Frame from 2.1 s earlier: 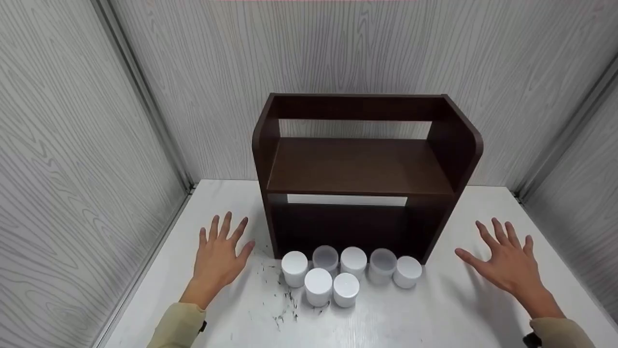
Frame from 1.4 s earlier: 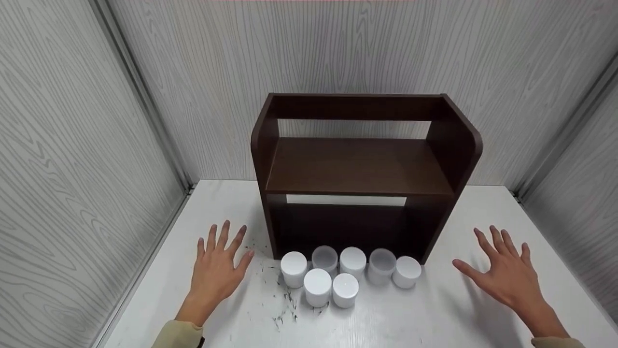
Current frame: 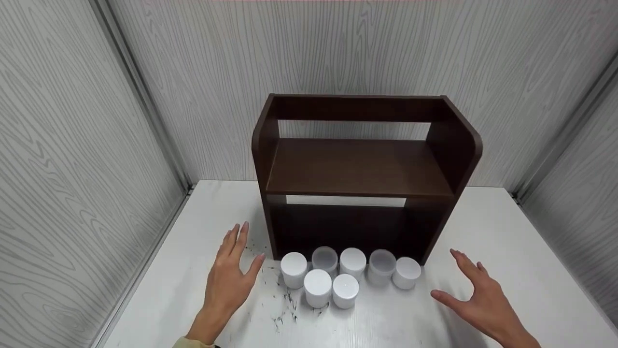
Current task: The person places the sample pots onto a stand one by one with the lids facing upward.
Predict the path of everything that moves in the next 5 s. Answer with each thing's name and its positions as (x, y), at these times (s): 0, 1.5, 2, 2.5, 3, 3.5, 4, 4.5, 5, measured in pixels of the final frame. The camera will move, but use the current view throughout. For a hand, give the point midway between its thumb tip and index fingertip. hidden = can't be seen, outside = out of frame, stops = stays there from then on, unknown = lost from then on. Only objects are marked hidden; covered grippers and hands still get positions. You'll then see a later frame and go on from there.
left hand: (251, 235) (269, 208) (267, 208) (269, 207) (268, 204) stops
right hand: (437, 265) (405, 261) (405, 261) (403, 263) (404, 264) stops

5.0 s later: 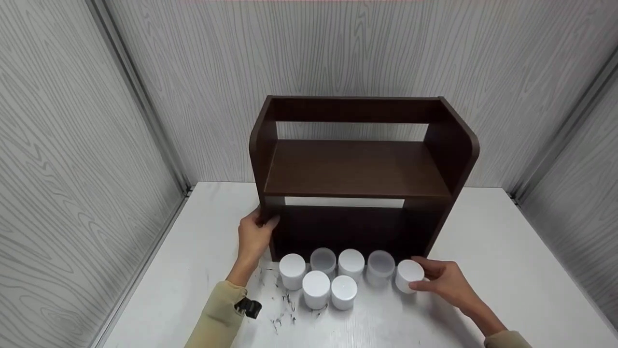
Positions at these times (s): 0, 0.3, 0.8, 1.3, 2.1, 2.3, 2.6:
small white sample pot: (409, 276) (412, 274) (410, 268) (406, 255) (393, 218) (384, 207) (367, 188)
right hand: (406, 266) (409, 263) (408, 258) (405, 244) (391, 208) (381, 196) (366, 177)

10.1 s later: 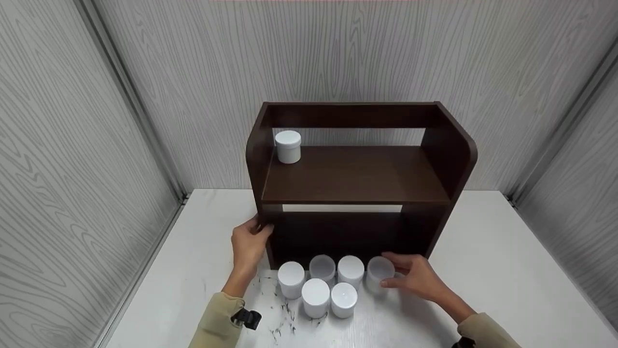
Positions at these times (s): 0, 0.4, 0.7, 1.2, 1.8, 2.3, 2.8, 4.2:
translucent sample pot: (380, 274) (382, 276) (383, 278) (384, 279) (383, 280) (384, 276) (385, 276) (371, 235)
right hand: (378, 262) (379, 266) (382, 268) (381, 269) (381, 270) (382, 266) (382, 265) (369, 222)

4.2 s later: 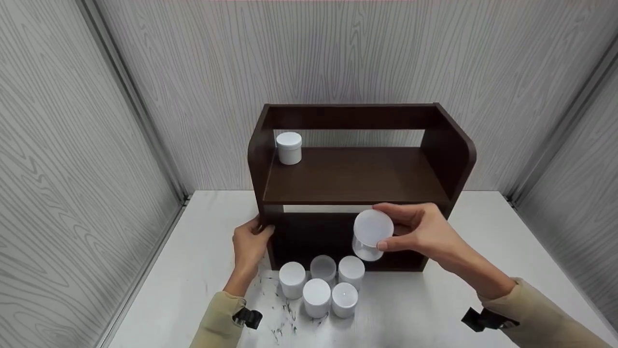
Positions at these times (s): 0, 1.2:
translucent sample pot: (372, 235) (327, 180)
right hand: (370, 222) (324, 165)

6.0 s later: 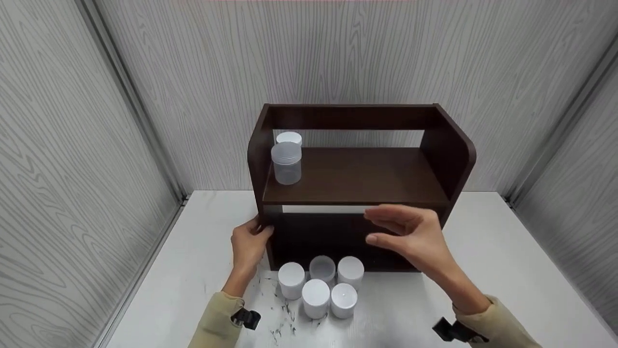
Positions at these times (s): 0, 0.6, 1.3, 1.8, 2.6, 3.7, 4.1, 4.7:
white-lidded sample pot: (351, 272) (351, 272) (351, 272) (351, 272) (351, 271) (360, 276) stops
right hand: (364, 220) (376, 261) (369, 267) (361, 263) (350, 263) (359, 266) stops

